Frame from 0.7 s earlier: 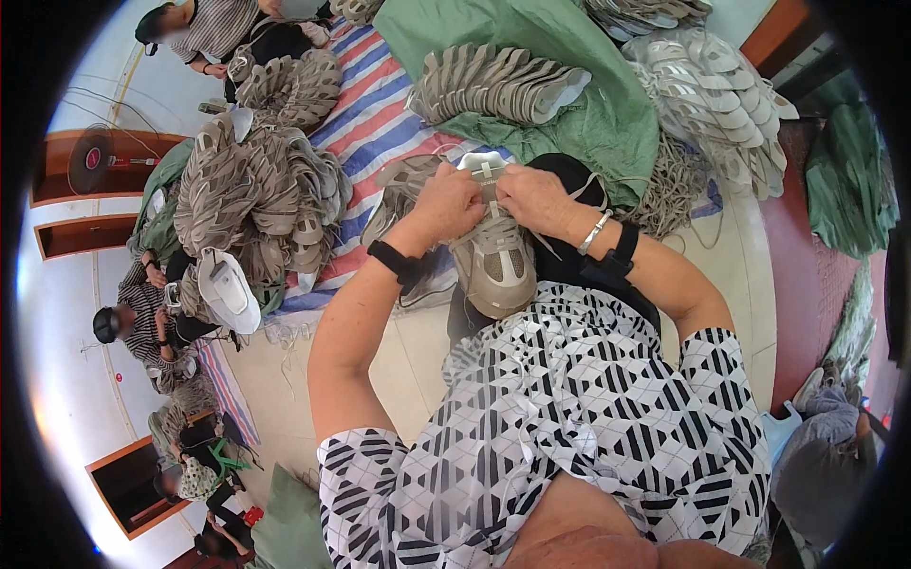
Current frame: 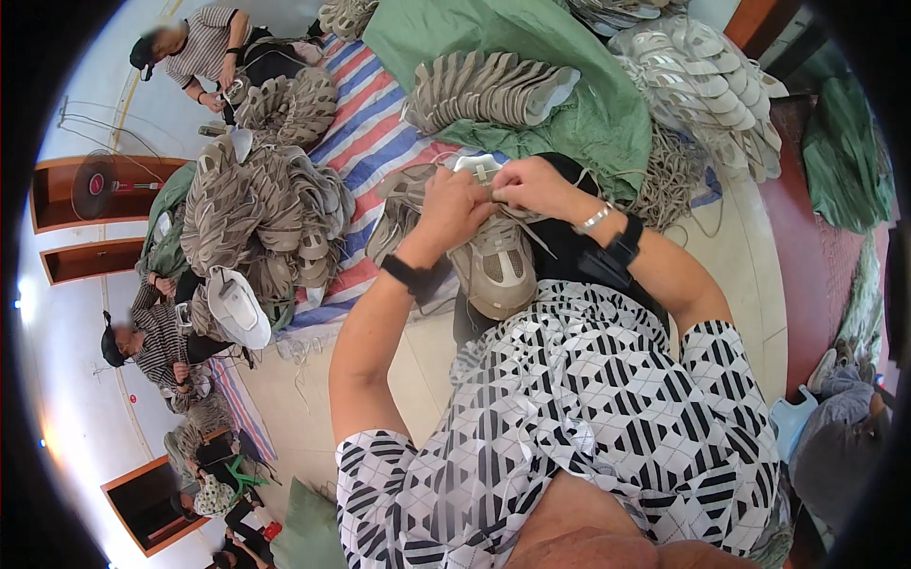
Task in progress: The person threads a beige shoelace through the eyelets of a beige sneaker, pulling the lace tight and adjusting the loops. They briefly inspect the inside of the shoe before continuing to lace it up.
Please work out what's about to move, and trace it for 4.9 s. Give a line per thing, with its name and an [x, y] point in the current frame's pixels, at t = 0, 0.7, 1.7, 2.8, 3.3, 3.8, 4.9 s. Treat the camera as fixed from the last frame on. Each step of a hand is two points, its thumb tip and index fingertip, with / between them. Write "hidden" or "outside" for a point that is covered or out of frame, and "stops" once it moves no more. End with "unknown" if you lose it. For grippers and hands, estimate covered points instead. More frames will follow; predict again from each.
left hand: [492, 208]/[484, 203] [484, 208]/[465, 211] [255, 303]/[260, 297] [462, 200]/[457, 211] [457, 220]/[449, 222] [457, 221]/[447, 217] [402, 235]/[403, 229]
right hand: [496, 192]/[501, 197] [535, 229]/[544, 227] [743, 152]/[743, 171] [527, 197]/[539, 198] [530, 245]/[521, 224] [528, 217]/[525, 209] [630, 174]/[625, 164]

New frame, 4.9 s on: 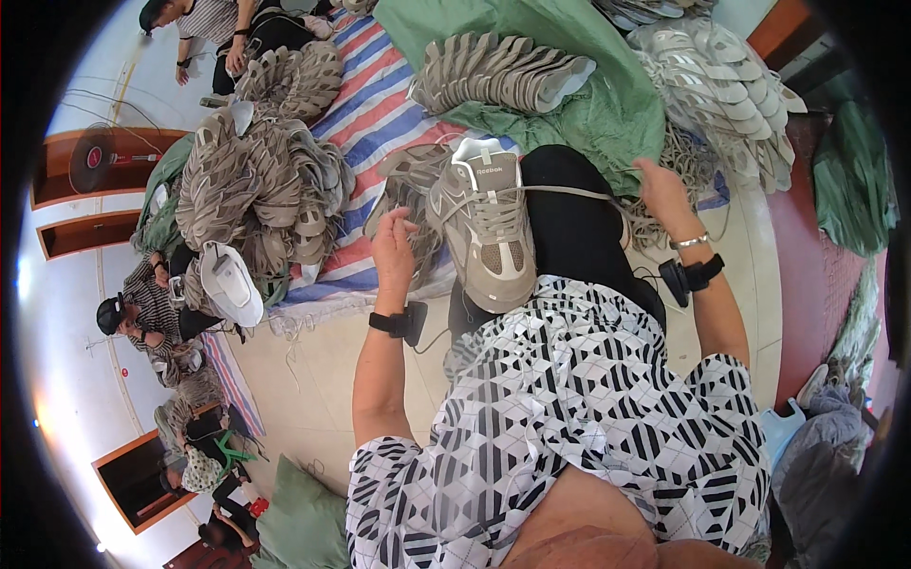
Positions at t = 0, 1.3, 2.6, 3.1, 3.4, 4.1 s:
beige shoelace: [495, 195] [493, 204] [496, 203] [482, 195] [487, 197] [505, 170]
left hand: [401, 218]/[403, 212] [463, 206]/[466, 220] [478, 167]/[477, 177] [454, 162]/[466, 163] [462, 161]/[471, 160] [390, 139]/[410, 144]
right hand: [641, 173]/[636, 161] [535, 197]/[529, 190] [520, 195]/[518, 193] [476, 180]/[477, 185] [476, 147]/[486, 165] unknown

